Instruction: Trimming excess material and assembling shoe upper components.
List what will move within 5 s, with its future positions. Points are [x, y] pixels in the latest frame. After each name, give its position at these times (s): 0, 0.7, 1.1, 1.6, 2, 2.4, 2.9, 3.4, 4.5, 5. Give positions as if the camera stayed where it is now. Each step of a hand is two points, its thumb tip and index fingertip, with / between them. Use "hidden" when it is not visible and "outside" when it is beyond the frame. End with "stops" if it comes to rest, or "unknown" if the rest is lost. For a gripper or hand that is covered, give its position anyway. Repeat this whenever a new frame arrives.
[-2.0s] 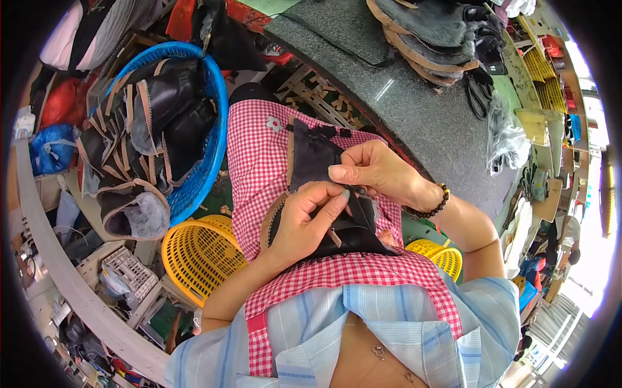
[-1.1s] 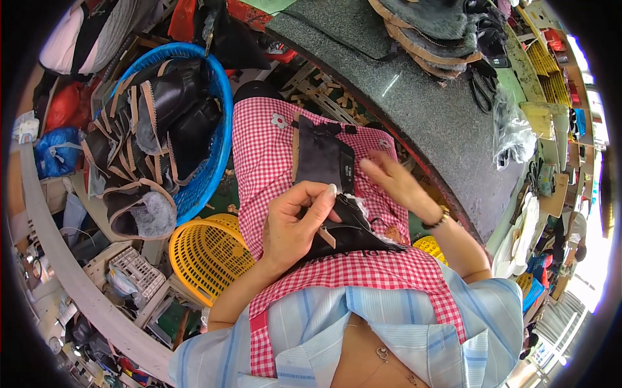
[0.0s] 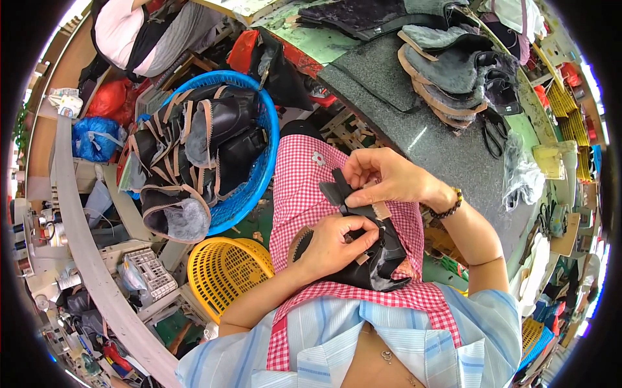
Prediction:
black fur-lined boot upper: [364, 242] [357, 252] [356, 251] [359, 253] [355, 251] [352, 252] [351, 251] [351, 249] [354, 244] [316, 211]
left hand: [376, 233]/[374, 232] [330, 221]/[327, 220] [328, 224]/[328, 221] [332, 232]/[333, 225] [335, 232]/[333, 223] [332, 227]/[335, 224] [328, 220]/[331, 220] [334, 204]/[333, 214] [357, 202]/[358, 205] [314, 164]/[318, 164]
right hand: [353, 194]/[354, 187] [370, 244]/[371, 239] [364, 239]/[369, 236] [362, 236]/[367, 232] [359, 237]/[362, 227] [355, 235]/[363, 223] [354, 231]/[363, 222] [364, 231]/[351, 212] [390, 222]/[394, 215] [382, 196]/[380, 134]

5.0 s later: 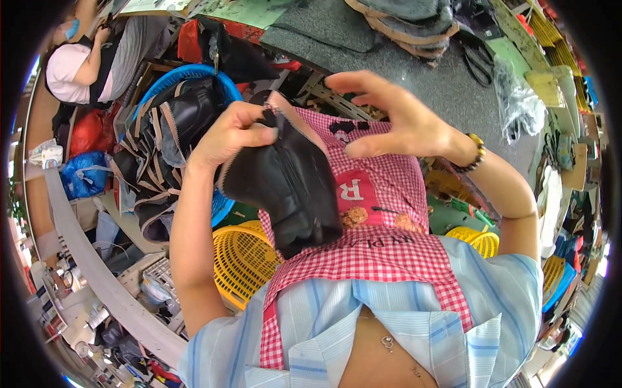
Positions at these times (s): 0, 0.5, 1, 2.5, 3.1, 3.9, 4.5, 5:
black fur-lined boot upper: [290, 182] [316, 201] [319, 201] [319, 209] [317, 219] [315, 214] [244, 184] [173, 145]
black scissors: [476, 56] [476, 56] [473, 56] [371, 174] [365, 186] [366, 184] [451, 98] [453, 85]
left hand: [274, 133]/[279, 132] [302, 154]/[286, 157] [305, 169]/[299, 171] [310, 167]/[303, 177] [319, 176]/[315, 190] [318, 158]/[323, 159] [204, 180]/[195, 185] [178, 137]/[174, 135]
right hand: [353, 151]/[337, 82] [330, 193]/[333, 155] [483, 75]/[483, 57] [387, 208]/[406, 158] [375, 200]/[397, 174] [382, 186]/[392, 169] [448, 118]/[466, 96] outside

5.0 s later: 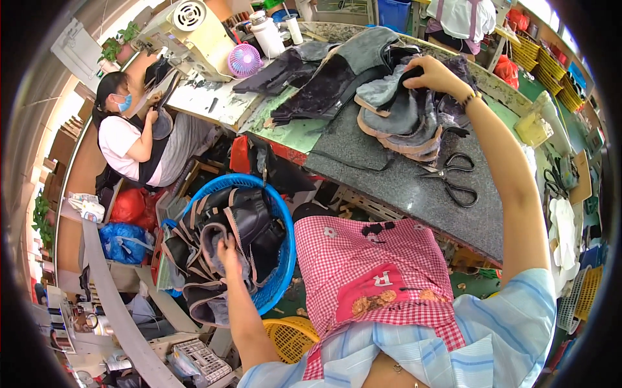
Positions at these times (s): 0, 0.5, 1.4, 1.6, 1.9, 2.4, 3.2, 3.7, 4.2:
black fur-lined boot upper: [391, 87] [308, 213] [368, 287] [368, 283] [370, 286] [375, 285] [375, 282] [369, 284] [362, 288]
small black zipper slider: hidden hidden hidden hidden hidden [511, 180] [392, 272] hidden hidden
left hand: [226, 240]/[222, 239] [286, 265]/[235, 252] [367, 303]/[362, 297] [375, 292]/[371, 290] [378, 279]/[377, 271] [387, 277]/[390, 273] [390, 286]/[391, 286] [386, 287]/[387, 284] [353, 282]/[357, 283]
right hand: [410, 82]/[407, 66] [367, 216]/[360, 197] [390, 291]/[398, 296] [391, 298]/[400, 298] [429, 260]/[432, 254] [512, 189]/[511, 185] [400, 273]/[391, 269] [398, 270]/[396, 266] [393, 277]/[373, 266]

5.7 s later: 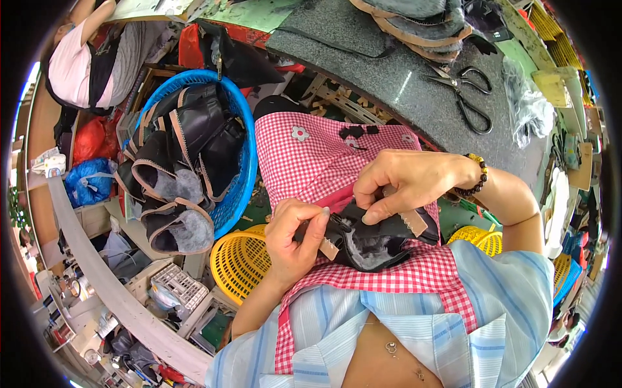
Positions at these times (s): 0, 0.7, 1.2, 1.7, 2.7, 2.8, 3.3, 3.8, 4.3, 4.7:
black fur-lined boot upper: [367, 238] [366, 245] [362, 247] [362, 249] [365, 221] [358, 220] [346, 214] [346, 215] [335, 205] [328, 209]
left hand: [328, 215]/[321, 215] [333, 232]/[323, 222] [327, 227]/[326, 221] [326, 228]/[326, 220] [351, 183]/[351, 185] [351, 174]/[353, 176] [339, 177]/[335, 174] [338, 170]/[335, 176] [305, 186]/[300, 191] [298, 198]/[294, 181]
right hand: [373, 225]/[379, 211] [362, 229]/[364, 218] [357, 233]/[359, 222] [360, 235]/[360, 225] [400, 211]/[397, 202] [396, 199]/[384, 189] [368, 190]/[365, 184] [377, 201]/[382, 191] [331, 204]/[339, 218] [325, 213]/[320, 213]

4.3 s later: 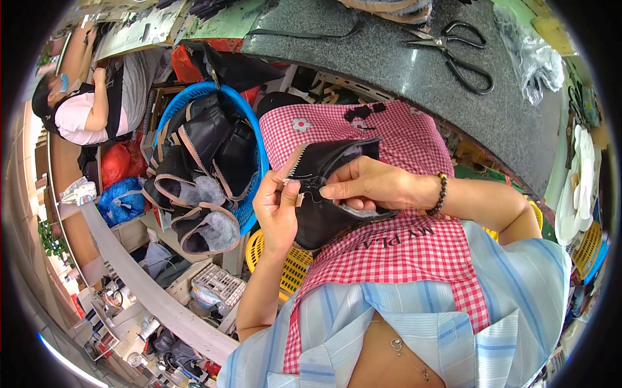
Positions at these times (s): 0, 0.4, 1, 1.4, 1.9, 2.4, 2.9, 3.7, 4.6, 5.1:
black fur-lined boot upper: [330, 192] [328, 196] [329, 194] [328, 195] [331, 200] [332, 204] [334, 206] [331, 194] [303, 199] [313, 202]
left hand: [298, 178]/[296, 183] [296, 190]/[292, 174] [304, 190]/[300, 175] [307, 192]/[300, 181] [308, 180]/[307, 166] [309, 179]/[318, 180] [312, 177]/[324, 182] [301, 183]/[304, 183] [271, 154]/[274, 159] [282, 153]/[288, 150]
right hand: [325, 192]/[337, 205] [323, 202]/[321, 201] [327, 201]/[324, 202] [322, 193]/[320, 196] [340, 197]/[322, 186] [337, 189]/[310, 178] [340, 193]/[323, 174] [327, 196]/[341, 208] [322, 172]/[319, 165] [342, 225]/[346, 223]

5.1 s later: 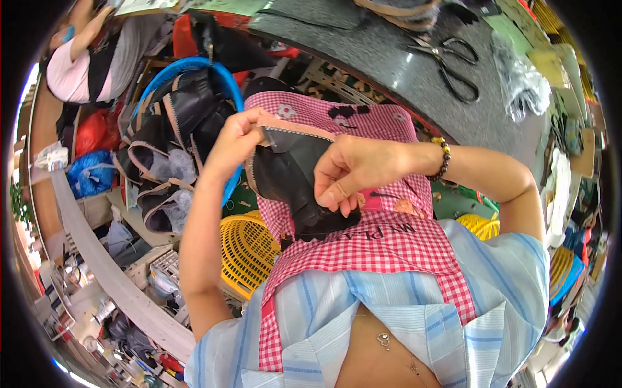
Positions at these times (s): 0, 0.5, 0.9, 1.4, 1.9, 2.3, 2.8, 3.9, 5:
black fur-lined boot upper: [296, 179] [326, 177] [321, 179] [307, 140] [319, 156] [288, 127] [345, 154] [330, 160] [307, 176]
black scissors: [445, 61] [445, 61] [445, 61] [445, 61] [445, 61] [445, 61] [443, 66] [414, 175] [454, 128]
left hand: [270, 128]/[277, 126] [296, 136]/[294, 131] [288, 142]/[297, 132] [284, 184]/[280, 163] [303, 188]/[290, 159] [250, 129]/[262, 103] [356, 129]/[360, 132] [375, 150]/[375, 158] [323, 139]/[324, 142]
right hand: [325, 204]/[328, 204] [420, 107]/[416, 95] [410, 195]/[416, 180] [338, 107]/[335, 91] [346, 141]/[340, 101] [316, 208]/[301, 182] [472, 84]/[465, 62] [417, 190]/[437, 161] [445, 142]/[455, 122]

